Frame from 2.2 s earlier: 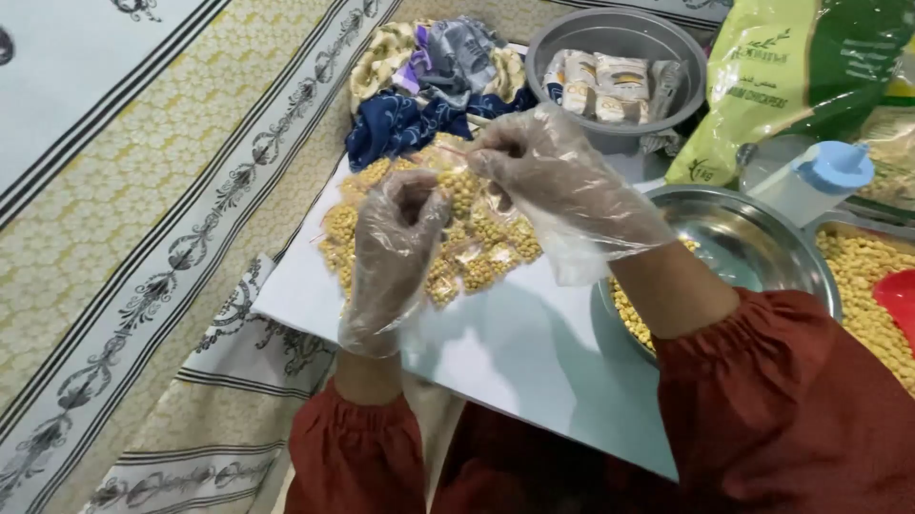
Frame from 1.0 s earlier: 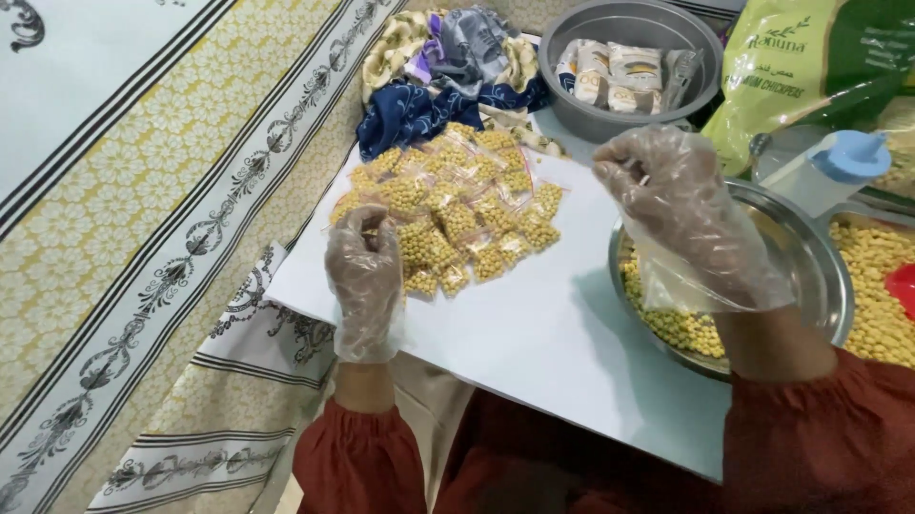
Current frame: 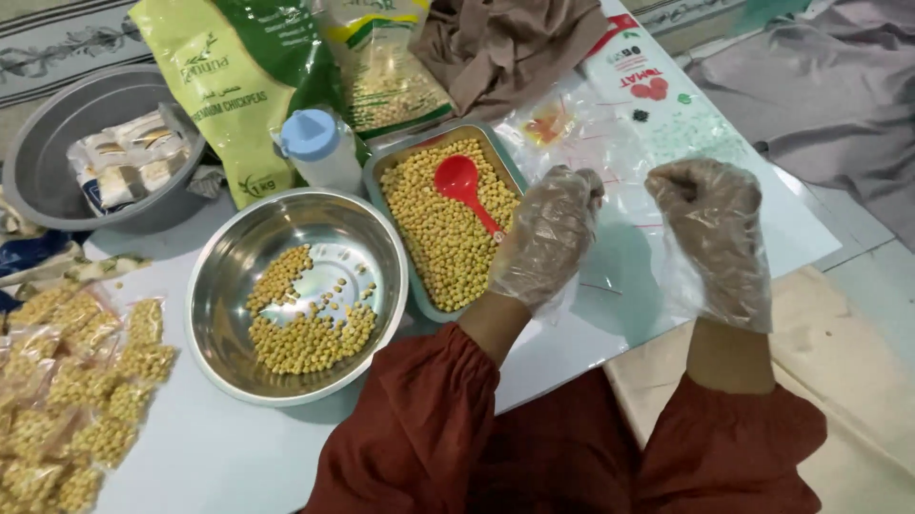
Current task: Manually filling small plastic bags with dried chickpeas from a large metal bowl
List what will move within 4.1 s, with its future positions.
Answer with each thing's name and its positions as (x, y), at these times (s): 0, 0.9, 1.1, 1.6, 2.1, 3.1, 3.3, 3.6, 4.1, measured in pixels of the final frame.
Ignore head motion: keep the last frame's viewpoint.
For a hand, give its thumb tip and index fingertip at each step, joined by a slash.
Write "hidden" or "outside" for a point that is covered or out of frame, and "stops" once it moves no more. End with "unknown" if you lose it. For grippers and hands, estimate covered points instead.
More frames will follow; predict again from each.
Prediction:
small clear zip bag: hidden (606, 221) (605, 227) (615, 235) (610, 223) (271, 260) (275, 258) (283, 265) (281, 264)
left hand: (557, 180)/(556, 180) (578, 256)/(581, 223) (590, 255)/(579, 241) (603, 237)/(592, 240) (603, 222)/(599, 231) (265, 254)/(262, 251) (270, 253)/(257, 254) (273, 255)/(261, 258) (273, 260)/(266, 262)
right hand: (653, 182)/(655, 173) (618, 222)/(629, 232) (624, 222)/(617, 229) (617, 248)/(616, 237) (627, 219)/(635, 200) (254, 234)/(241, 225) (273, 224)/(262, 214) (285, 236)/(270, 229) (288, 239)/(273, 234)

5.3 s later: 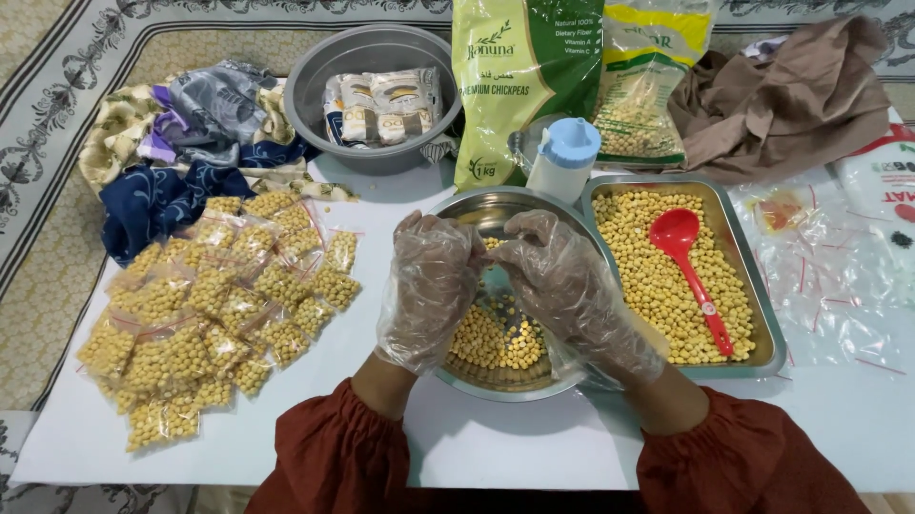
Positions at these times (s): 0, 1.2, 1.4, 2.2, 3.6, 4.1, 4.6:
left hand: (488, 260)/(474, 257) (503, 266)/(498, 252) (492, 259)/(489, 244) (509, 272)/(493, 243) (476, 263)/(473, 248) (481, 258)/(486, 258) (508, 276)/(501, 270)
right hand: (512, 254)/(498, 252) (518, 254)/(516, 245) (498, 256)/(507, 250) (525, 263)/(487, 249) (509, 279)/(483, 291) (514, 281)/(507, 288) (491, 262)/(484, 257)

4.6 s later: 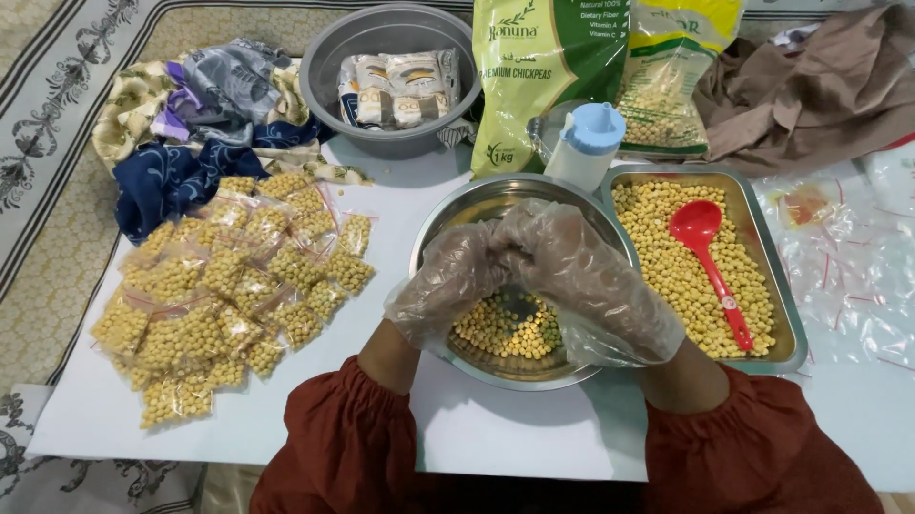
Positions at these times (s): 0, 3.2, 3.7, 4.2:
left hand: (521, 267)/(513, 260) (501, 263)/(498, 259) (500, 264)/(496, 260) (509, 277)/(509, 265)
right hand: (507, 251)/(500, 246) (524, 271)/(519, 272) (529, 300)/(519, 264) (561, 277)/(537, 284)

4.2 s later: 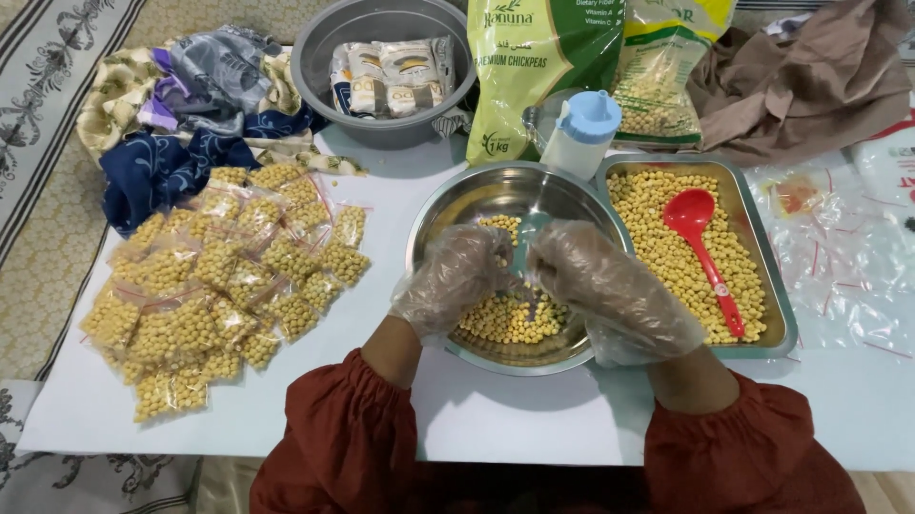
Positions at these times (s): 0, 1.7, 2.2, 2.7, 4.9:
left hand: (505, 269)/(504, 257) (454, 250)/(464, 251) (522, 286)/(523, 268) (462, 247)/(457, 249) (508, 276)/(496, 273)
right hand: (558, 269)/(533, 275) (533, 280)/(550, 308) (508, 252)/(501, 250) (545, 252)/(513, 280) (529, 265)/(568, 301)

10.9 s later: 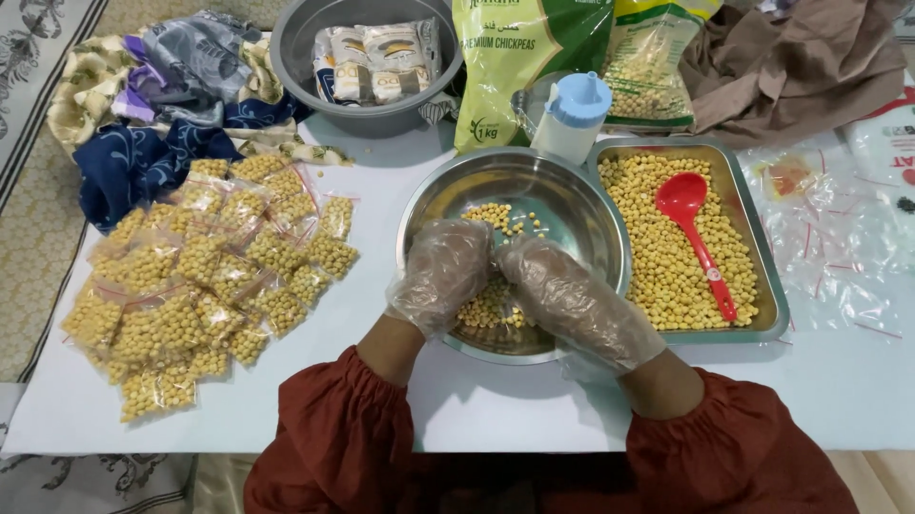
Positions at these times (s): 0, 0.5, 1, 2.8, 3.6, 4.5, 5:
small clear zip bag: (492, 264) (510, 265) (499, 261) (499, 262) (508, 262) (480, 215) (483, 225)
left hand: (451, 238)/(448, 246) (494, 253)/(489, 261) (451, 238)/(462, 235) (477, 240)/(486, 241) (503, 245)/(505, 241) (477, 192)/(476, 181) (455, 199)/(479, 197)
right hand: (531, 259)/(499, 260) (523, 251)/(520, 255) (540, 265)/(544, 240) (544, 259)/(550, 276) (506, 246)/(502, 240) (561, 247)/(527, 250) (546, 263)/(526, 262)

